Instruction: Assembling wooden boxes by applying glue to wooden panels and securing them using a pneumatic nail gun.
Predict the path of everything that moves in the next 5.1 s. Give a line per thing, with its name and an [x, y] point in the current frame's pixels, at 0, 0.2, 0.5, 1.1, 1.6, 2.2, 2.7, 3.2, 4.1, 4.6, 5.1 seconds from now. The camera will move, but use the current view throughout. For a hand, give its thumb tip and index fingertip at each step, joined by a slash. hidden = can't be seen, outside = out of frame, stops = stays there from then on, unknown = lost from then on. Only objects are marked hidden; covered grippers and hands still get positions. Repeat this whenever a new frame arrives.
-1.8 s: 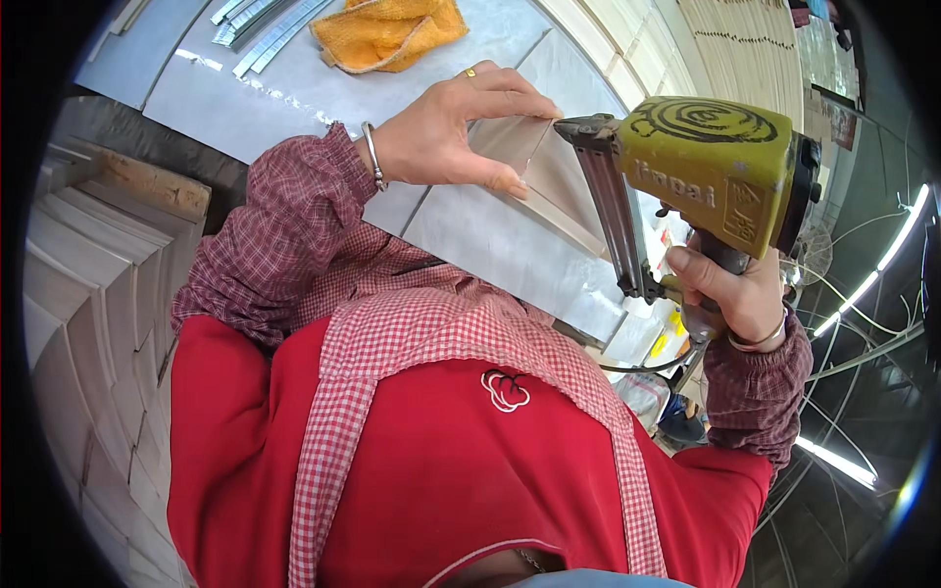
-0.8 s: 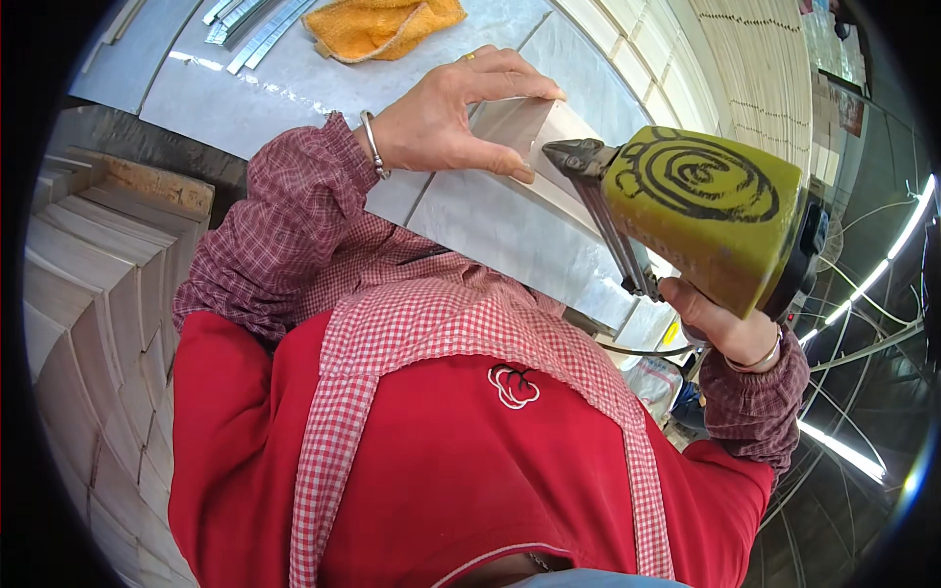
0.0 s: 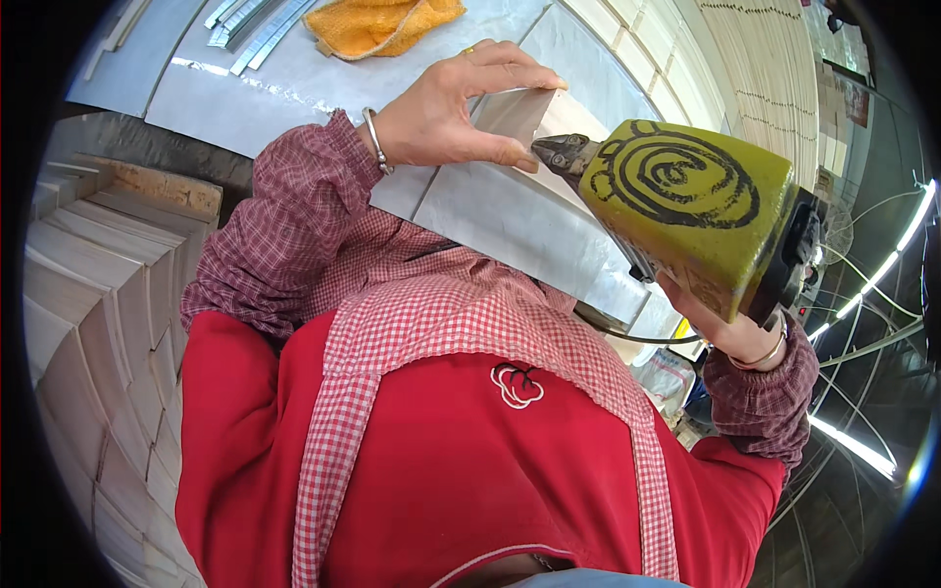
yellow-green pneumatic nail gun: [688, 213] [727, 224] [768, 267] [701, 274] [684, 263] [699, 273] stops
rectangular wooden box frame: [551, 125] [575, 159] [604, 167] [560, 98] [558, 92] [570, 100] [585, 141] [551, 127] stops
white glue bottle with red nozzle: [672, 257] [672, 257] [672, 257] [672, 257] [672, 257] [672, 257] [672, 257] [672, 257] [704, 215] [652, 134] [645, 124]
left hand: [513, 159]/[562, 92] [518, 163]/[557, 104] [521, 138]/[558, 122] [511, 9]/outside [472, 3]/outside [471, 50]/[468, 27] [493, 5]/[498, 9] [426, 11]/[425, 12] [394, 49]/[400, 42] [404, 57]/[413, 50] [404, 63]/[413, 54]
right hand: [688, 289]/[688, 244] [690, 300]/[698, 262] [737, 290]/[741, 285] [679, 291]/[695, 290] [663, 267]/[686, 271] [652, 257]/[682, 255] [681, 211]/[678, 189] [678, 245]/[682, 240] [724, 221]/[710, 199] [683, 125]/[662, 109] [672, 115]/[658, 102]

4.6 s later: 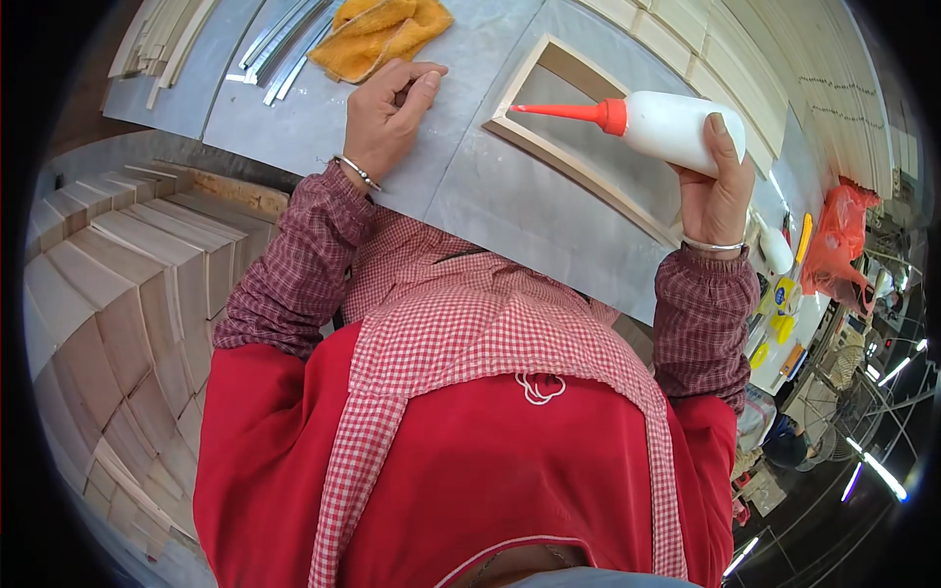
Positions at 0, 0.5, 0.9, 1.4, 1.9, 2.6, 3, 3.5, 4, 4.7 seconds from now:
white glue bottle with red nozzle: [669, 129] [663, 124] [682, 96] [698, 94] [745, 177] [762, 251] [744, 281] [713, 250] [653, 164] [724, 287]
left hand: [433, 81]/[443, 74] [435, 86]/[444, 77] [438, 86]/[445, 79] [433, 89]/[442, 81] [427, 87]/[434, 80] [412, 79]/[420, 74] [415, 77]/[423, 70] [427, 76]/[432, 71] [436, 81]/[443, 73] [423, 76]/[429, 69]
right hand: [715, 120]/[700, 109] [704, 112]/[695, 102] [720, 89]/[717, 86] [735, 88]/[732, 87] [775, 181]/[773, 174] [784, 262]/[787, 257] [766, 291]/[770, 283] [746, 269]/[751, 246] [698, 169]/[704, 146] [750, 303]/[760, 290]

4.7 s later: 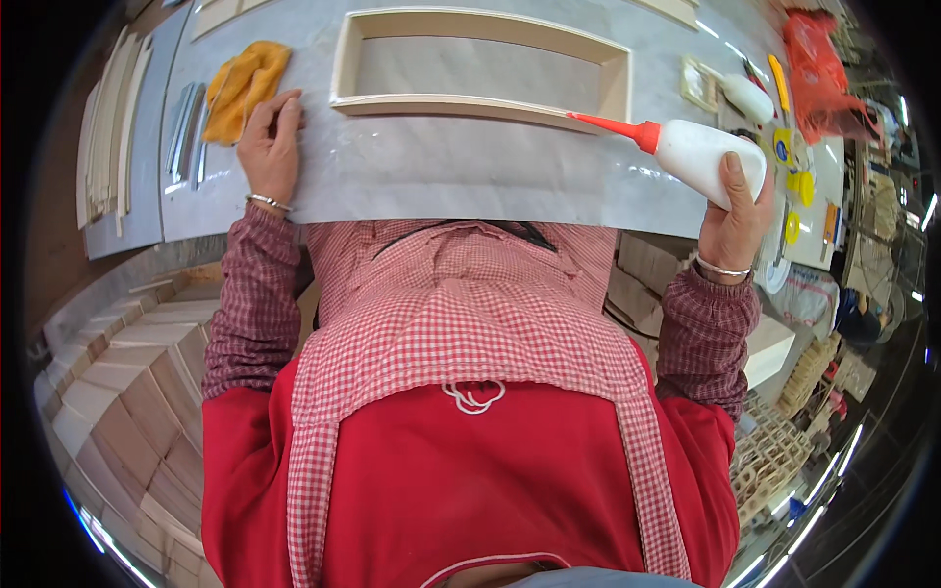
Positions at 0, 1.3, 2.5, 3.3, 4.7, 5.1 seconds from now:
white glue bottle with red nozzle: [698, 156] [729, 169] stops
thin wooden panel: hidden [765, 351] [512, 110] [537, 66] [563, 67] [570, 66]
left hand: [294, 106]/[298, 97] [276, 106]/[283, 95] [460, 185]/[528, 86] [507, 121]/[554, 52] [558, 136]/[599, 59] [554, 134]/[604, 63]
right hand: [730, 156]/[739, 140] [754, 341]/[763, 368] [583, 188]/[603, 136] [619, 153]/[628, 137] [613, 101]/[623, 75] [613, 100]/[623, 72]

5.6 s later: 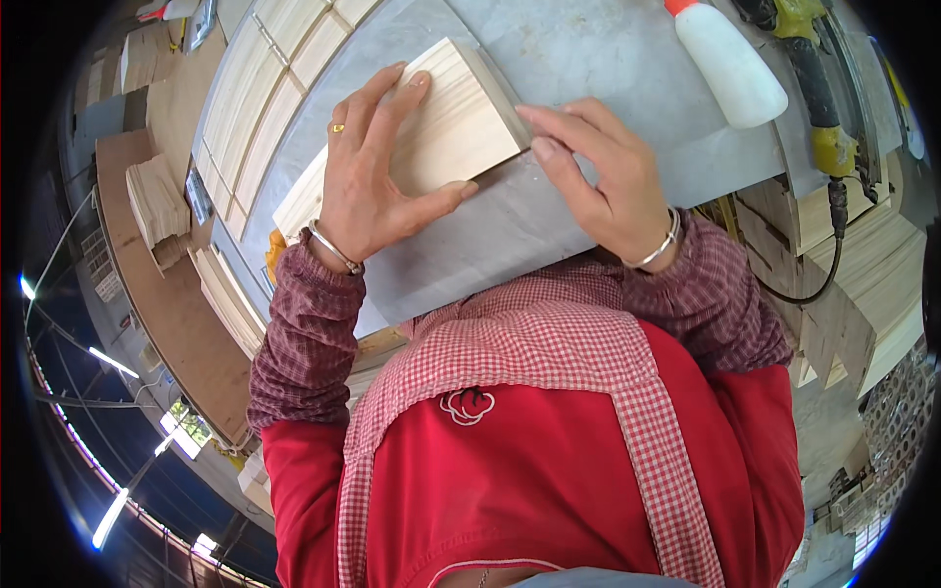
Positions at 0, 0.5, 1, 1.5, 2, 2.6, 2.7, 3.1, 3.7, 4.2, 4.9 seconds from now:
yellow-green pneumatic nail gun: [798, 41] [798, 41] [798, 41] [798, 41] [798, 41] [797, 17] [797, 18] [797, 18] [524, 278] [427, 322] [269, 329]
thin wooden panel: [412, 135] [408, 141] [401, 145] [392, 155] [395, 138] [403, 143] [403, 144] [396, 152] [377, 162] [382, 157] [390, 157]
left hand: [464, 186]/[432, 81] [471, 187]/[434, 79] [473, 178]/[431, 75] [495, 165]/[446, 60] [488, 161]/[443, 57] [477, 183]/[441, 79] [477, 185]/[442, 80] [487, 176]/[447, 74] [488, 153]/[433, 52] [495, 143]/[444, 51] [489, 139]/[445, 59]
right hand: [539, 153]/[520, 110] [537, 180]/[516, 140] [625, 132]/[613, 97] [710, 84]/[698, 44] [843, 90]/[855, 60] [806, 87]/[830, 49] [806, 86]/[831, 49] [805, 77]/[828, 42] [685, 264]/[704, 198] [639, 295]/[648, 228] [637, 187]/[651, 149]

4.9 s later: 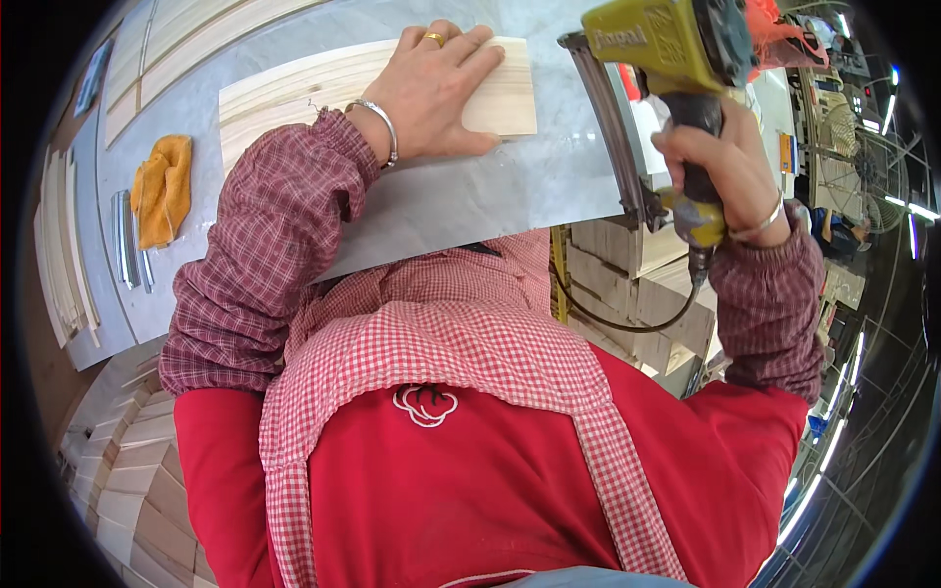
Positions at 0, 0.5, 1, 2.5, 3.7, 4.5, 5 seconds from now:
yellow-green pneumatic nail gun: [669, 66] [633, 19] [629, 29] [647, 118] [640, 111] [646, 112] [636, 106]
rectangular wooden box frame: hidden hidden hidden hidden [390, 145] [442, 136] [475, 131]
thin wooden panel: [378, 100] [370, 96] [371, 99] [376, 93] [368, 97] [429, 84] [468, 78]
left hand: [476, 121]/[495, 50] [481, 118]/[491, 48] [482, 117]/[489, 49] [491, 120]/[495, 50] [320, 159]/[309, 66] unknown
right hand: [666, 137]/[662, 130] [635, 89]/[643, 97] [637, 100]/[638, 96] [652, 198]/[643, 172] [650, 188]/[635, 163] [638, 201]/[620, 156] [638, 192]/[622, 161]

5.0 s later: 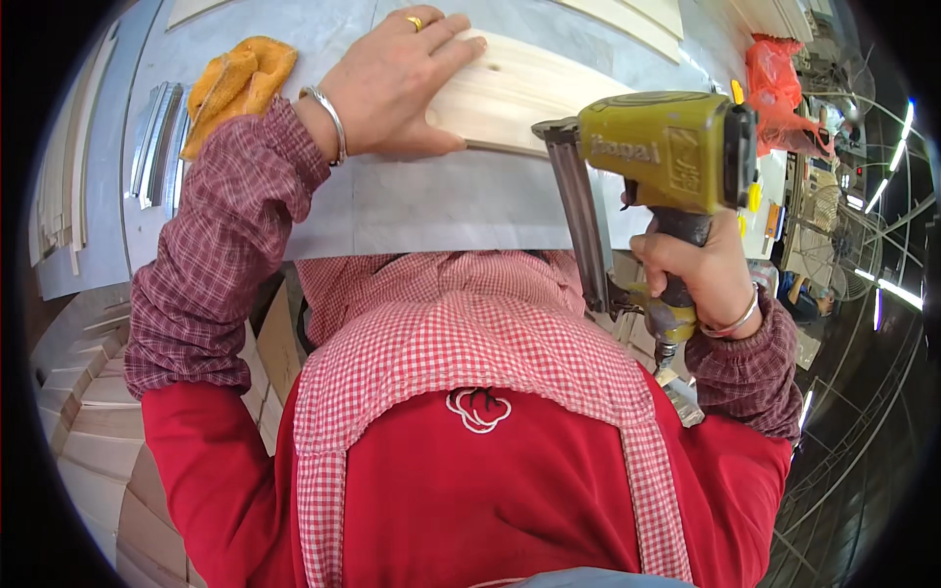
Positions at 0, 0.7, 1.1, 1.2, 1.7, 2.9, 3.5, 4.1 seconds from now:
yellow-green pneumatic nail gun: [665, 162] [666, 150] [671, 144] [665, 131] [629, 148] [604, 181] [585, 206] [574, 191]
rectangular wooden box frame: [500, 148] [447, 158] [414, 166] [414, 175] [452, 195] [435, 202] [426, 197] [422, 190]
thin wooden panel: [507, 96] [516, 163] [523, 161] [530, 170] [554, 199] [542, 214] [501, 148] [499, 152]
left hand: [451, 127]/[480, 46] [457, 200]/[505, 122] [482, 219]/[504, 186] [495, 237]/[511, 208] [528, 263]/[543, 234] [514, 271]/[523, 241] [494, 290]/[502, 265] [479, 277]/[491, 263]
right hand: [644, 240]/[635, 209] [651, 231]/[642, 212] [656, 234]/[644, 187] [654, 230]/[642, 179] [634, 236]/[626, 201] [622, 271]/[606, 220] [618, 275]/[581, 251] [610, 269]/[587, 232]

